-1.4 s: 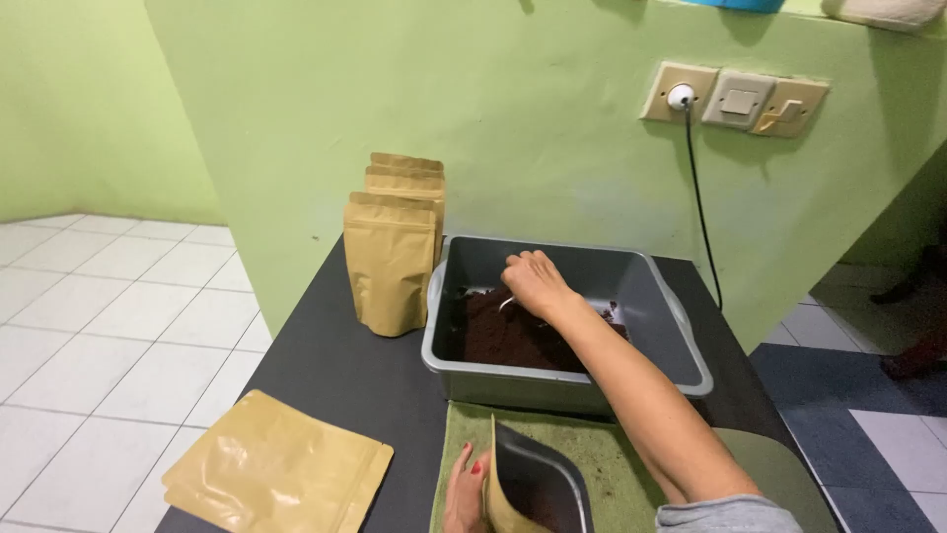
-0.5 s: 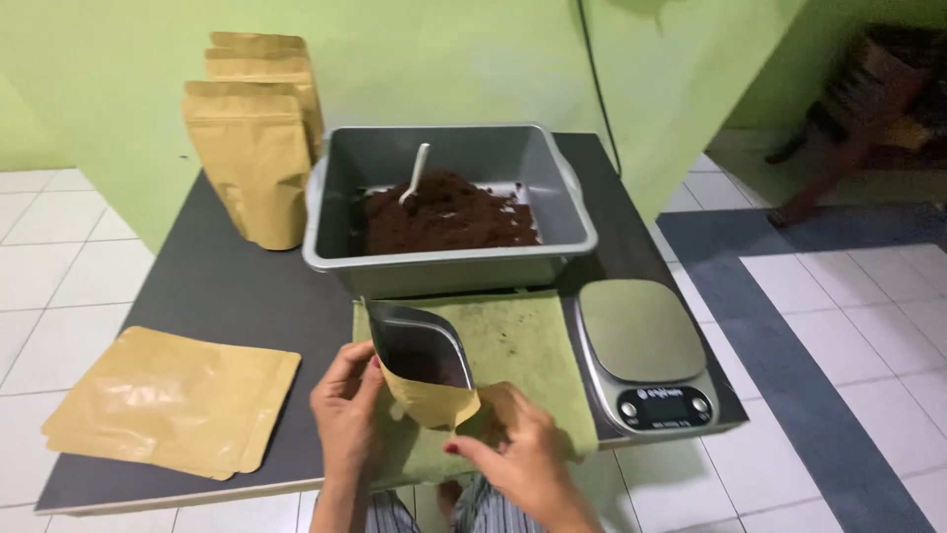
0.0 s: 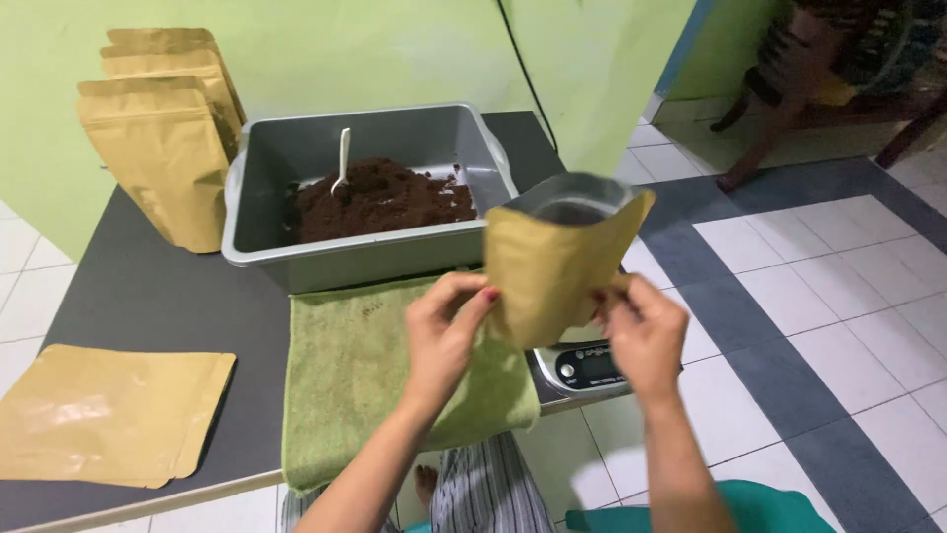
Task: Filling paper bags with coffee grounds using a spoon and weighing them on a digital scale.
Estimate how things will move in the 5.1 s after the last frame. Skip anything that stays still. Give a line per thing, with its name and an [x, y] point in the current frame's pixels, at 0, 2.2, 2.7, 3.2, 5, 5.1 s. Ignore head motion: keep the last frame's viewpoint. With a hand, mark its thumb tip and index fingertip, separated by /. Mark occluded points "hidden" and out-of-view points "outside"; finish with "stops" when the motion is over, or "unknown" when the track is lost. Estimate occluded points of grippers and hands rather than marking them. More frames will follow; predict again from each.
open brown paper pouch: [559, 264] [599, 240] [599, 240] [599, 240] [370, 312] [381, 323]
left hand: [502, 293]/[497, 282] [535, 497]/[535, 480] unknown

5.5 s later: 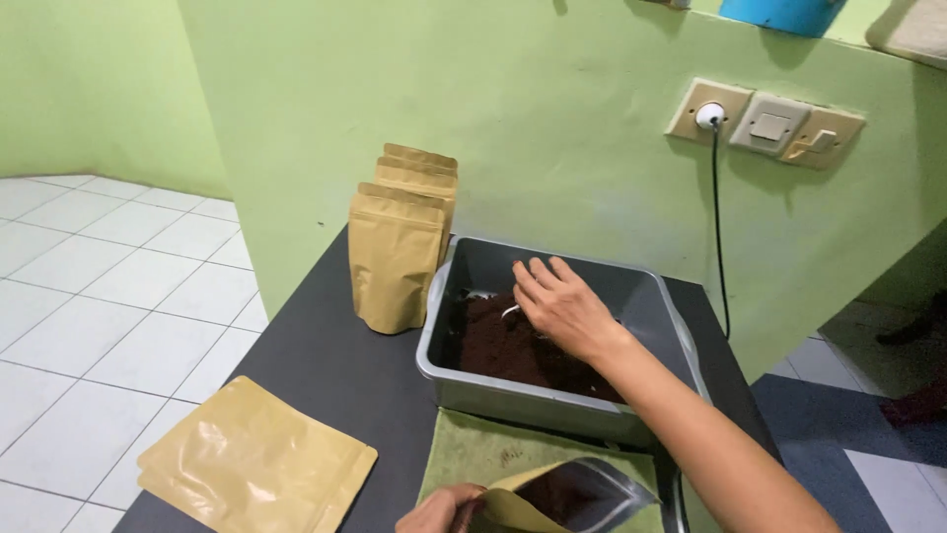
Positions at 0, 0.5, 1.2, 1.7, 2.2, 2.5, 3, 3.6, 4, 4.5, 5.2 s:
open brown paper pouch: [559, 500] [559, 509] [573, 509] [570, 504] [544, 453] [539, 454] [543, 471] [547, 475] [547, 481] [545, 482] [532, 463]
white plastic spoon: [512, 309] [540, 288] [546, 332] [546, 319] [580, 303] [614, 295] [664, 318] [669, 404] [637, 419] [607, 440] [655, 474]
left hand: [476, 502]/[478, 500] [481, 512]/[486, 508] [487, 507]/[486, 506] [483, 495]/[482, 501] [464, 495]/[473, 481] [470, 498]/[468, 467] [482, 469]/[485, 447] [490, 475]/[494, 453] [494, 474]/[499, 455] [492, 476]/[497, 457] [489, 476]/[486, 466]
right hand: [534, 298]/[528, 283] [574, 286]/[567, 282] [575, 332]/[569, 337] [573, 325]/[567, 327] [611, 313]/[604, 314] [653, 311]/[644, 311] [723, 333]/[708, 335] [727, 410]/[718, 418] [694, 419]/[683, 430] [671, 432]/[657, 439] outside/[682, 500]

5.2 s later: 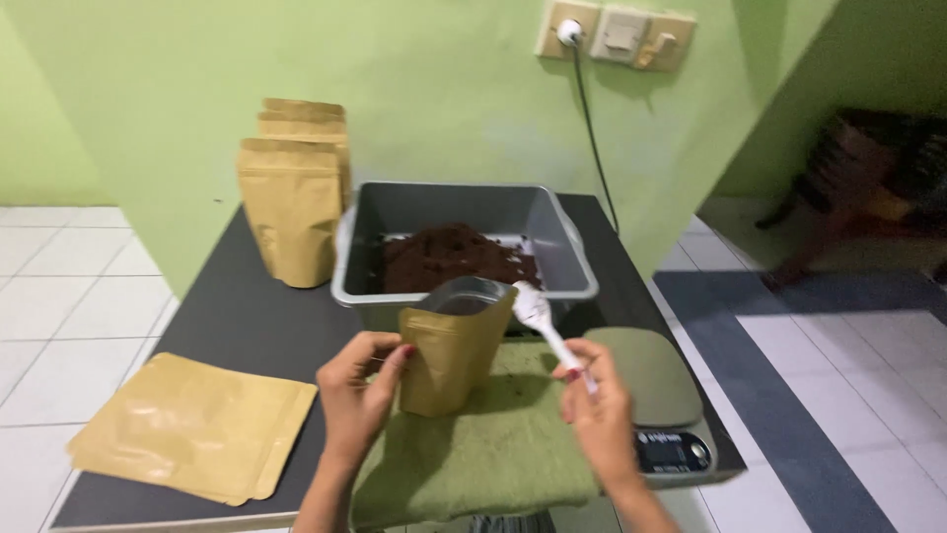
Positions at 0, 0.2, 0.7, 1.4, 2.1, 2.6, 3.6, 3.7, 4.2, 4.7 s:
open brown paper pouch: [451, 348] [439, 345] [617, 325] [688, 320] stops
white plastic spoon: [550, 333] [520, 373] [523, 390] [502, 377] [507, 377] [508, 376] [510, 374] [509, 375] [504, 302] [496, 347]
left hand: [406, 353]/[402, 346] [404, 345]/[402, 336] [574, 299]/[574, 289] [645, 311]/[641, 297] [426, 430]/[425, 412] [441, 440]/[439, 424] [432, 448]/[426, 431] [433, 448]/[428, 430] [439, 429]/[438, 415] [439, 418]/[442, 407]
right hand: [572, 382]/[572, 346] [540, 418]/[535, 388] [543, 422]/[530, 410] [536, 420]/[529, 402] [538, 418]/[518, 397] [539, 416]/[521, 395] [543, 416]/[527, 395] [542, 416]/[527, 395] [535, 335]/[524, 307] [525, 381]/[516, 354]

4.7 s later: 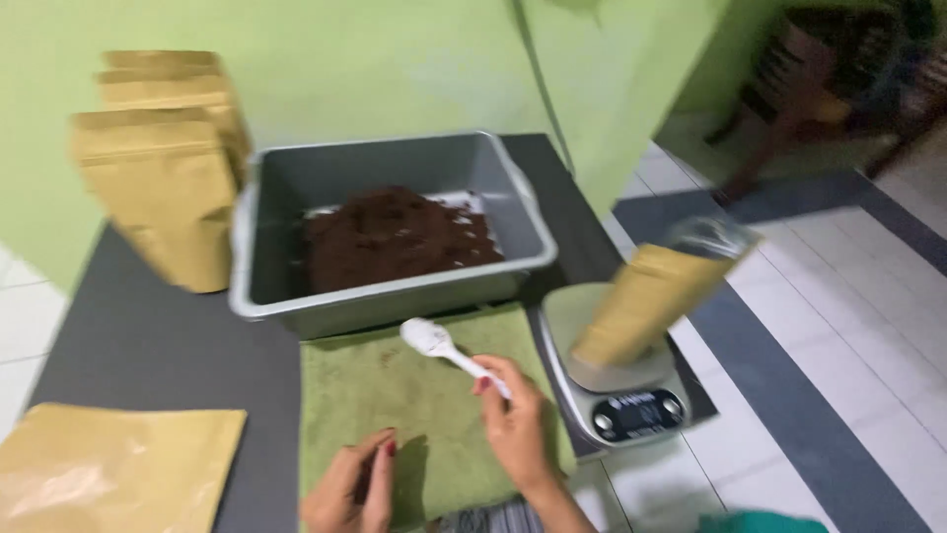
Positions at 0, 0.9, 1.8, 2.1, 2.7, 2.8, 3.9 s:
open brown paper pouch: [658, 293] [667, 268] [377, 382] [382, 393] [410, 418] [412, 417] [374, 381]
white plastic spoon: [451, 354] [454, 354] [511, 279] [430, 204] [406, 207] [407, 208] [470, 217]
left hand: [393, 449]/[394, 436] [612, 293]/[612, 303] [319, 413]/[325, 403] [319, 427]/[326, 416] [334, 444]/[349, 419] [334, 444]/[349, 419] [318, 427]/[307, 388]
right hand: [488, 389]/[475, 360] [518, 434]/[506, 415] [548, 321]/[535, 288] [469, 215]/[451, 201] [430, 209]/[417, 204] [432, 205]/[417, 206] [529, 214]/[511, 212]

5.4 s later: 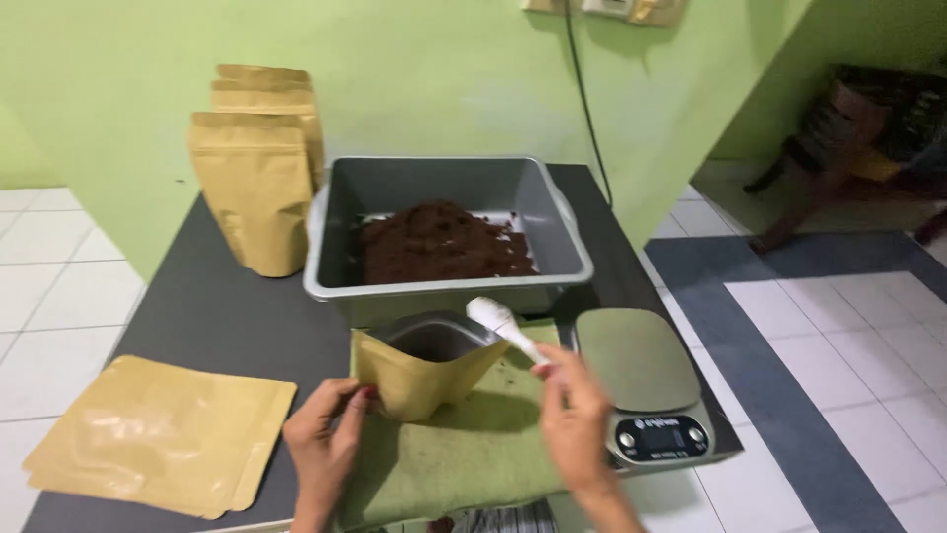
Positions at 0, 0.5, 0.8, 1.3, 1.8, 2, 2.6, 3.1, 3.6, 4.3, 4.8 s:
open brown paper pouch: [426, 367] [605, 299] [708, 282] [720, 295] [699, 297] [699, 308] stops
white plastic spoon: [513, 335] [495, 372] [490, 366] [489, 368] [481, 376] [479, 375] [474, 384] [479, 375] [487, 369] [457, 226] [429, 208]
left hand: [365, 398]/[365, 384] [521, 334]/[526, 323] [619, 315]/[625, 310] [633, 314]/[639, 314] [623, 327]/[624, 324] [610, 347]/[604, 315] [596, 452]/[596, 415] [595, 451]/[595, 414] [560, 466]/[557, 432] [434, 435]/[434, 422] [440, 437]/[435, 424]
right hand: [549, 379]/[537, 346] [529, 407]/[518, 407] [509, 405]/[497, 395] [496, 400]/[485, 393] [545, 461]/[538, 459] [531, 472]/[523, 471] [518, 479]/[510, 480] [464, 388]/[456, 391] [519, 400]/[509, 395] [495, 241]/[479, 224] [455, 211]/[444, 204]

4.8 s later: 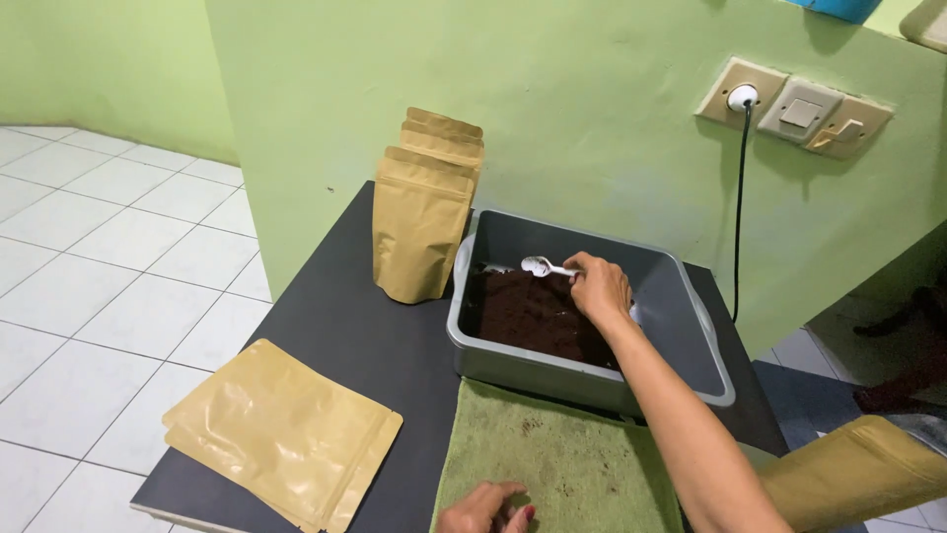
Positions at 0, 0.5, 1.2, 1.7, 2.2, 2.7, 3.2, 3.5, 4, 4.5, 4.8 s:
white plastic spoon: [553, 268] [554, 280] [562, 289] [571, 279] [637, 252] [946, 296] outside outside outside outside outside
left hand: [524, 509]/[522, 493] [524, 504]/[518, 488] [521, 498]/[515, 483] [519, 502]/[514, 484] [517, 504]/[514, 486] [521, 505]/[517, 486] [688, 486]/[697, 437] [818, 472]/[838, 403] [833, 469]/[843, 400] stops
right hand: [581, 278]/[569, 268] [587, 290]/[571, 283] [594, 293]/[577, 291] [603, 291]/[590, 281] [688, 274]/[680, 260] outside outside outside outside outside outside

